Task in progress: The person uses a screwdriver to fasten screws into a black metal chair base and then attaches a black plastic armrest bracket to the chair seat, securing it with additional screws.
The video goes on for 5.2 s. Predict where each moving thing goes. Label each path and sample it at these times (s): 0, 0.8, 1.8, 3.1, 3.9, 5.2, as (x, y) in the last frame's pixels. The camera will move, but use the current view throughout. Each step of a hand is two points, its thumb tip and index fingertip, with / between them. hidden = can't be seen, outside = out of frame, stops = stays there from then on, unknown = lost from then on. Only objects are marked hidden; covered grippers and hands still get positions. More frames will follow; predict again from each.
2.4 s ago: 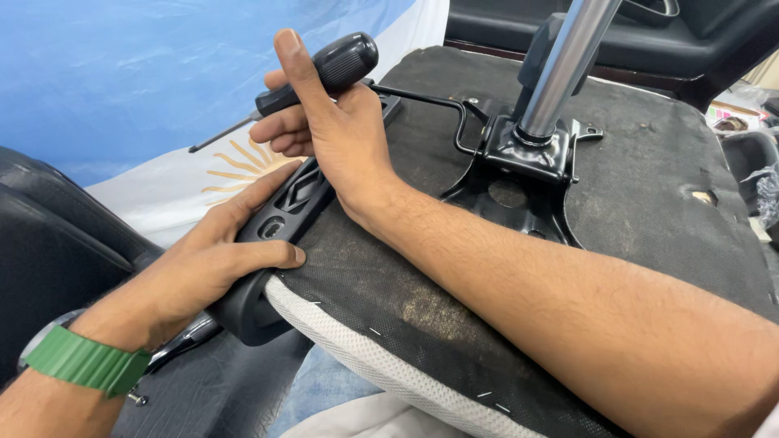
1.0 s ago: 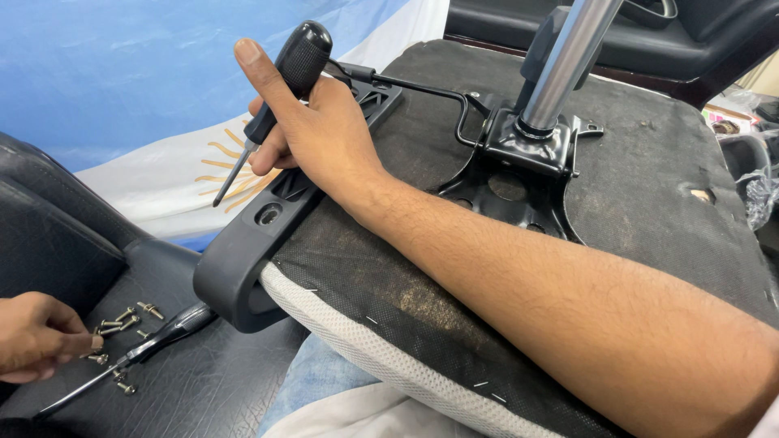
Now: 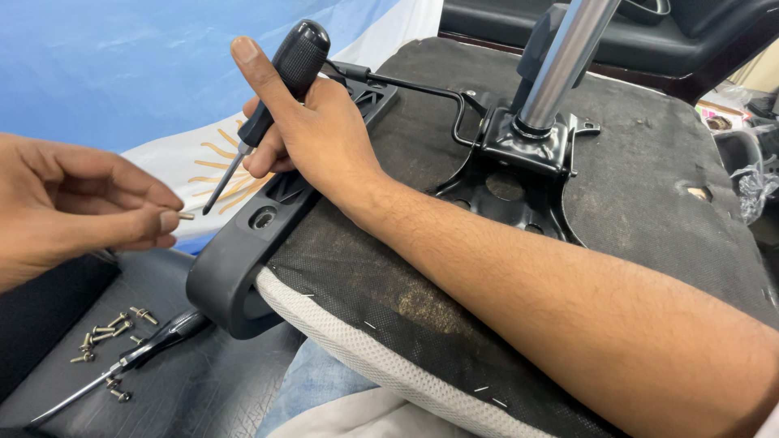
small silver screw: (184, 215) (258, 202) (262, 213) stops
left hand: (163, 217)/(165, 205) (243, 217)/(252, 197) (246, 216)/(248, 193) (254, 224)/(253, 206) (252, 224)/(260, 208) (255, 213)/(254, 200)
right hand: (246, 54)/(255, 124) (252, 57)/(252, 120) (253, 68)/(251, 122) stops

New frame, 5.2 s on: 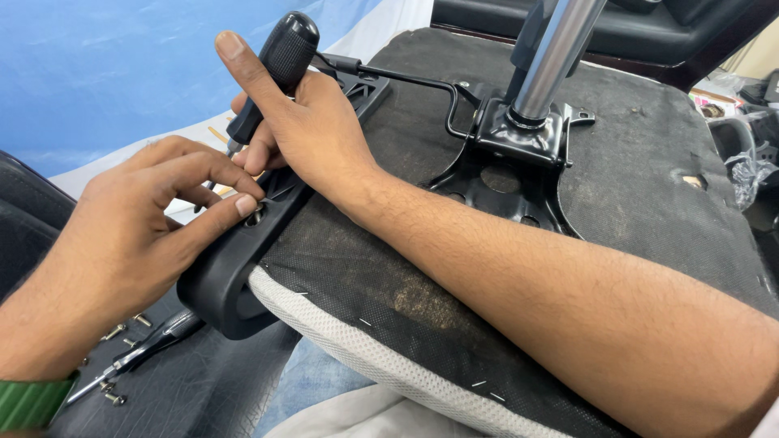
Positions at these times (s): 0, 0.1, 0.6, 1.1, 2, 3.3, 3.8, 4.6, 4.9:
black-handled screwdriver: (260, 100) (261, 100) (260, 99) (269, 87) (302, 73) (262, 57) (257, 60) (228, 71) (231, 73)
left hand: (246, 209)/(246, 195) (246, 210)/(249, 198) (247, 211)/(249, 204) (283, 247)/(241, 199) (247, 200)/(244, 171) (256, 215)/(247, 195) (254, 214)/(243, 194) (266, 220)/(250, 190) (276, 225)/(249, 189)
right hand: (238, 62)/(242, 120) (238, 62)/(242, 120) (236, 59)/(241, 118) (257, 46)/(250, 99) (311, 13)/(280, 76) outside/(250, 41) outside/(244, 47) outside/(194, 46) outside/(201, 51)

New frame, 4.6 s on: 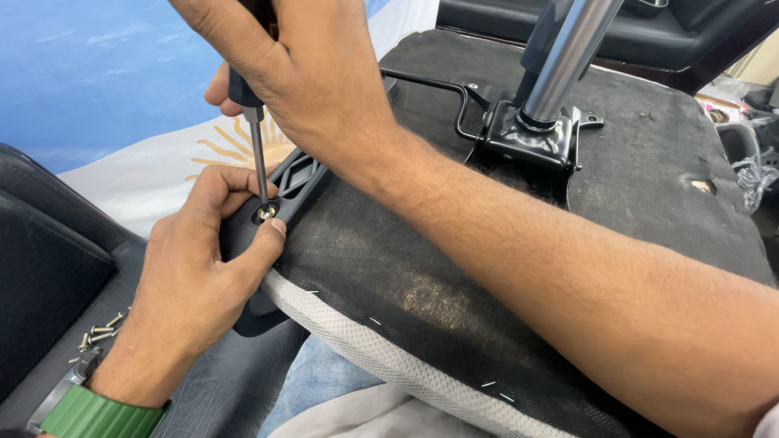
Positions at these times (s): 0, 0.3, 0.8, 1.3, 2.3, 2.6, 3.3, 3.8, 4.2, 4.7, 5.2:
black-handled screwdriver: (246, 80) (248, 82) (234, 81) (236, 83) (185, 43) (174, 13) (202, 21) (192, 2) (193, 16) (206, 7) (178, 7)
left hand: (276, 225)/(260, 195) (286, 229)/(259, 194) (293, 236)/(269, 197) (295, 234)/(270, 192) (277, 196)/(248, 178) (267, 188)/(262, 183) (281, 200)/(263, 178) (270, 194)/(269, 187) (278, 203)/(266, 184) (276, 198)/(275, 185) (277, 193)/(277, 180)
right hand: (199, 13)/(211, 54) (207, 11)/(217, 59) (170, 7)/(207, 54) (192, 14)/(207, 59) (152, 64)/outside (144, 75)/outside (167, 110)/(216, 57) (149, 53)/(159, 21) (165, 80)/(206, 33) (163, 58)/(179, 39) (132, 77)/(155, 36)

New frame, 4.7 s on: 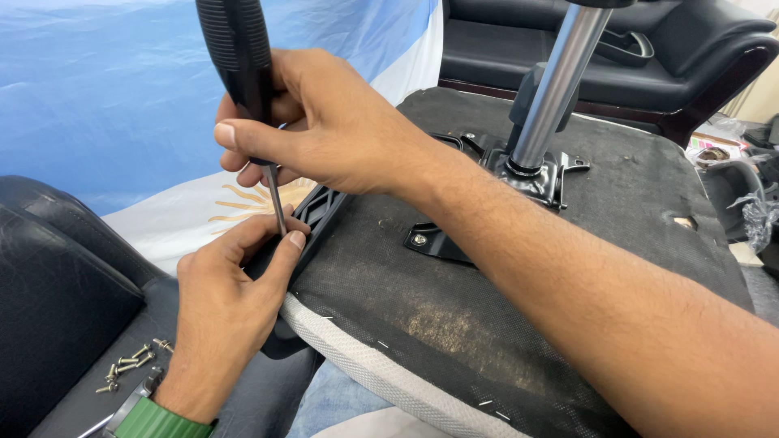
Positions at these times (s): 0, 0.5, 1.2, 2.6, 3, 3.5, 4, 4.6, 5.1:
black-handled screwdriver: (252, 95) (234, 98) (218, 102) (218, 106) (225, 100) (233, 102) (221, 106) (234, 101) (228, 101)
right hand: (220, 134)/(229, 117) (201, 151)/(213, 117) (200, 160)/(214, 93) (212, 163)/(213, 129) (204, 157)/(242, 121) (216, 160)/(241, 127) (219, 155)/(216, 106) (213, 161)/(207, 111) (205, 158)/(227, 124)

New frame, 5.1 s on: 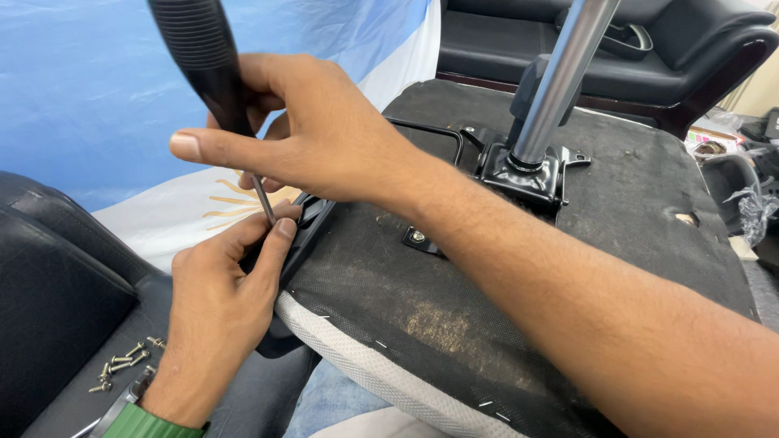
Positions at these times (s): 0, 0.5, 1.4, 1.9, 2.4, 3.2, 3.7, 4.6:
black-handled screwdriver: (222, 90) (207, 94) (228, 89) (209, 95) (211, 96) (221, 97) (213, 96) (202, 106)
left hand: (288, 229)/(289, 213) (291, 232)/(286, 205) (286, 230)/(288, 214) (288, 229)/(288, 214) (282, 244)/(288, 203) (279, 234)/(292, 208) (286, 228)/(291, 220) (287, 222)/(288, 235)
right hand: (197, 149)/(221, 114) (184, 150)/(220, 104) (203, 137)/(219, 110) (175, 159)/(222, 121) (197, 146)/(227, 114) (194, 145)/(238, 120) (203, 145)/(204, 117) (218, 144)/(199, 96)

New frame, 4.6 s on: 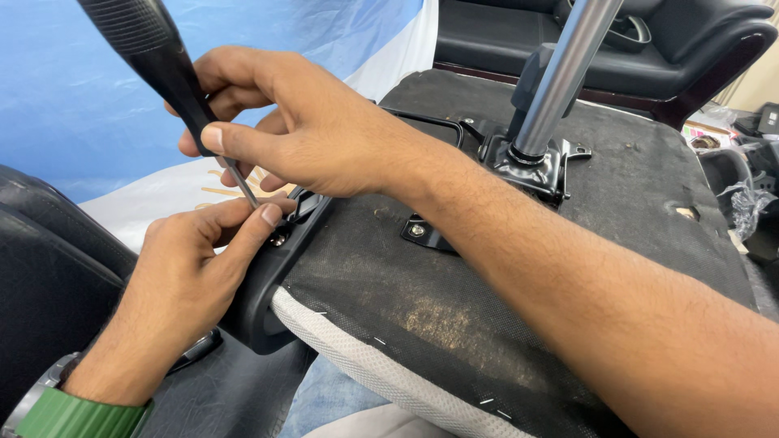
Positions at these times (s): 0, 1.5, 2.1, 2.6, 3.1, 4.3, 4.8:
black-handled screwdriver: (183, 92) (187, 89) (202, 88) (185, 85) (167, 89) (166, 96) (156, 98)
left hand: (277, 214)/(280, 227) (275, 225)/(283, 212) (274, 216)/(285, 197) (274, 213)/(277, 189) (273, 213)/(274, 219) (271, 210)/(271, 225) (271, 212)/(270, 226)
right hand: (200, 133)/(181, 82) (186, 147)/(199, 112) (203, 144)/(227, 99) (204, 144)/(194, 93) (193, 144)/(168, 96) (192, 150)/(169, 103) (189, 157)/(177, 98)

